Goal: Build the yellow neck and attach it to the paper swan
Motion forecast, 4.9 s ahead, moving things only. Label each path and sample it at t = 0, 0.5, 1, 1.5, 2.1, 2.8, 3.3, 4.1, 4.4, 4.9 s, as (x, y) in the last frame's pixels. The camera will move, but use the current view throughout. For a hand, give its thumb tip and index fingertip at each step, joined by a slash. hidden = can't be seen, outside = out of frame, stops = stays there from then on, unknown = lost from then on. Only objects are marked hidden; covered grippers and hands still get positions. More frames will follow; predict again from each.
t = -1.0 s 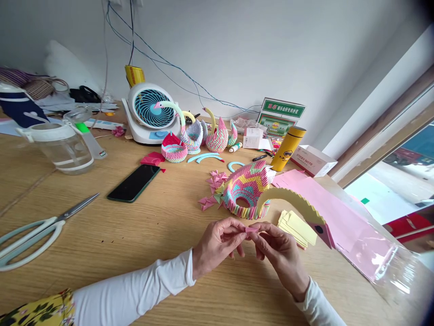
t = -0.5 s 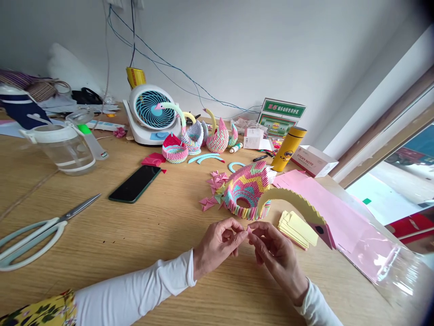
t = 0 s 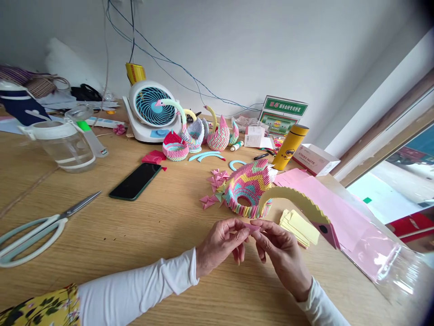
left hand: (254, 230)/(253, 236) (254, 230)/(251, 240) (250, 234)/(252, 234) (247, 232)/(249, 233) (244, 234)/(248, 235) (247, 234)/(246, 236) (251, 236)/(251, 245) (255, 243)/(259, 243) (256, 243)/(258, 246) (250, 240)/(254, 247)
right hand: (254, 232)/(249, 225) (257, 232)/(251, 227) (260, 228)/(253, 228) (258, 229)/(253, 230) (258, 230)/(254, 232) (255, 231)/(250, 235) (257, 235)/(249, 228) (257, 238)/(249, 230) stops

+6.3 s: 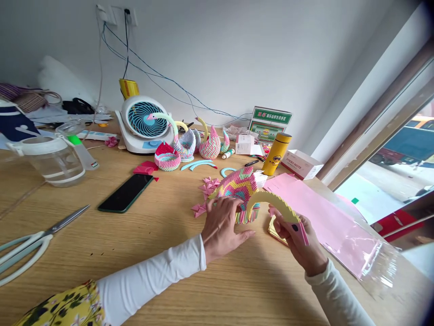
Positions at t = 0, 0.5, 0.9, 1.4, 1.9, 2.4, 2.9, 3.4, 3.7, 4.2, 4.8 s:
small folded pink paper piece: (271, 211) (263, 210) (257, 210) (250, 209) (250, 210) (251, 209) hidden hidden hidden hidden (251, 198)
left hand: (254, 234)/(245, 206) (248, 224)/(241, 214) (248, 224)/(241, 214) (248, 224)/(242, 215) (248, 225)/(240, 217) (248, 227)/(241, 215) (247, 224)/(241, 215) (247, 216)/(244, 211) (247, 215)/(242, 215) (247, 213)/(241, 212) (240, 215)/(239, 208)
right hand: (277, 212)/(270, 213) (266, 212)/(258, 210) (259, 212)/(253, 212) (256, 212)/(251, 215) (256, 214)/(252, 214) (258, 212)/(252, 209) (256, 214)/(251, 213) (255, 212)/(252, 214) (255, 212)/(253, 218) (254, 211)/(250, 213) (250, 203)/(244, 203)

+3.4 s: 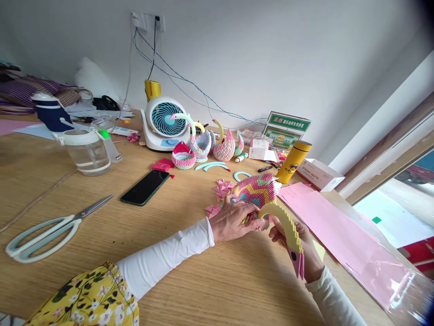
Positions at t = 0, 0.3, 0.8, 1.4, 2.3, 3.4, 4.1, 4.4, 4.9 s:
left hand: (264, 223)/(260, 217) (265, 222)/(257, 221) (263, 220)/(257, 218) (255, 221)/(254, 213) (248, 221)/(254, 207) (247, 222)/(253, 205) (256, 226)/(255, 214) (255, 226)/(256, 210) (255, 226)/(257, 206)
right hand: (273, 220)/(268, 222) (272, 220)/(270, 226) (272, 219)/(266, 220) (269, 210)/(262, 209) (265, 212)/(257, 214) (258, 214)/(253, 218) (258, 217)/(255, 216) (255, 219)/(254, 219) (255, 221)/(258, 222)

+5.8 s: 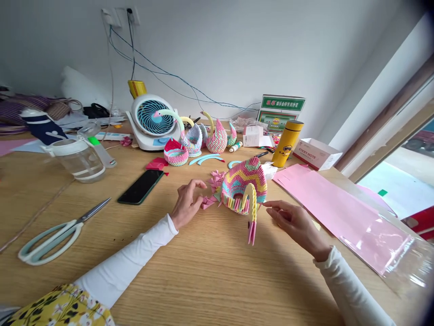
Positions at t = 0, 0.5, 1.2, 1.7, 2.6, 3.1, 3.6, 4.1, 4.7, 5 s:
small folded pink paper piece: (207, 201) (208, 201) (207, 199) (242, 246) (234, 232) (236, 245) (235, 252) (239, 235) (237, 233) (235, 233)
left hand: (200, 196)/(205, 189) (204, 200)/(211, 199) (208, 194)/(208, 196) (242, 243)/(239, 241) (236, 223)/(233, 225) (239, 236)/(233, 231) (241, 242)/(236, 235) (238, 241)/(238, 240) (235, 235)/(236, 237) (233, 235)/(236, 239)
right hand: (269, 210)/(263, 208) (266, 214)/(261, 213) (270, 208)/(265, 208) (240, 253)/(239, 245) (243, 230)/(238, 231) (240, 240)/(243, 245) (238, 252)/(234, 253) (250, 232)/(243, 233) (244, 231)/(241, 235) (241, 232)/(239, 235)

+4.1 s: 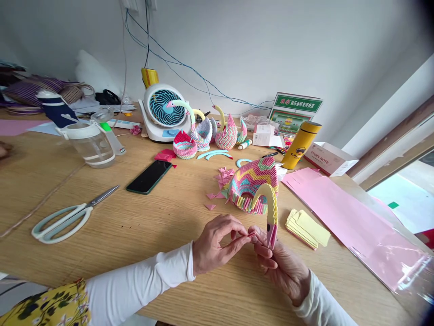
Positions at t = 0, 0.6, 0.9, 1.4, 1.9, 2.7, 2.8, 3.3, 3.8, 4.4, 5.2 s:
small folded pink paper piece: (252, 235) (249, 233) (247, 232) (268, 222) (271, 215) (272, 213) (271, 213) (269, 216) (266, 217) (264, 192) (264, 195)
left hand: (248, 241)/(247, 239) (244, 234)/(244, 236) (242, 234)/(244, 238) (240, 209)/(244, 194) (250, 205)/(251, 204) (263, 204)/(262, 204) (263, 205)/(262, 202) (274, 226)/(274, 218) (270, 227)/(271, 225) (269, 187)/(266, 192) (268, 190)/(266, 193)
right hand: (262, 233)/(253, 233) (255, 231)/(250, 235) (251, 232)/(248, 234) (270, 223)/(267, 221) (273, 214)/(274, 208) (278, 214)/(276, 209) (274, 213)/(272, 208) (272, 216)/(280, 208) (270, 219)/(267, 215) (276, 210)/(275, 205) (272, 213)/(270, 209)

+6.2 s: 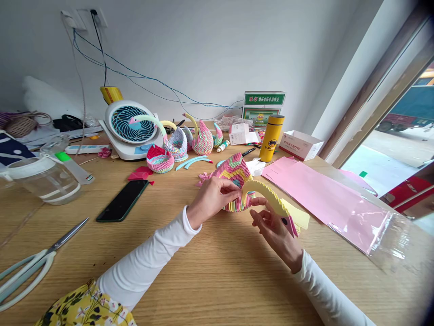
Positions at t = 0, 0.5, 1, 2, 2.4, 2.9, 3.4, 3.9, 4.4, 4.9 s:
small folded pink paper piece: (240, 196) (240, 195) (239, 193) (237, 226) (240, 229) (230, 211) (236, 196) (240, 196) stops
left hand: (243, 194)/(244, 196) (243, 190)/(243, 194) (243, 188)/(243, 191) (231, 221)/(234, 223) (239, 227)/(238, 224) (229, 211)/(227, 207) (239, 190)/(236, 190) (243, 194)/(242, 192) stops
right hand: (251, 212)/(250, 206) (251, 212)/(250, 206) (252, 212)/(252, 210) (247, 231)/(238, 224) (249, 235)/(239, 227) (250, 218)/(247, 217) (245, 217)/(242, 219) (246, 220)/(241, 220) stops

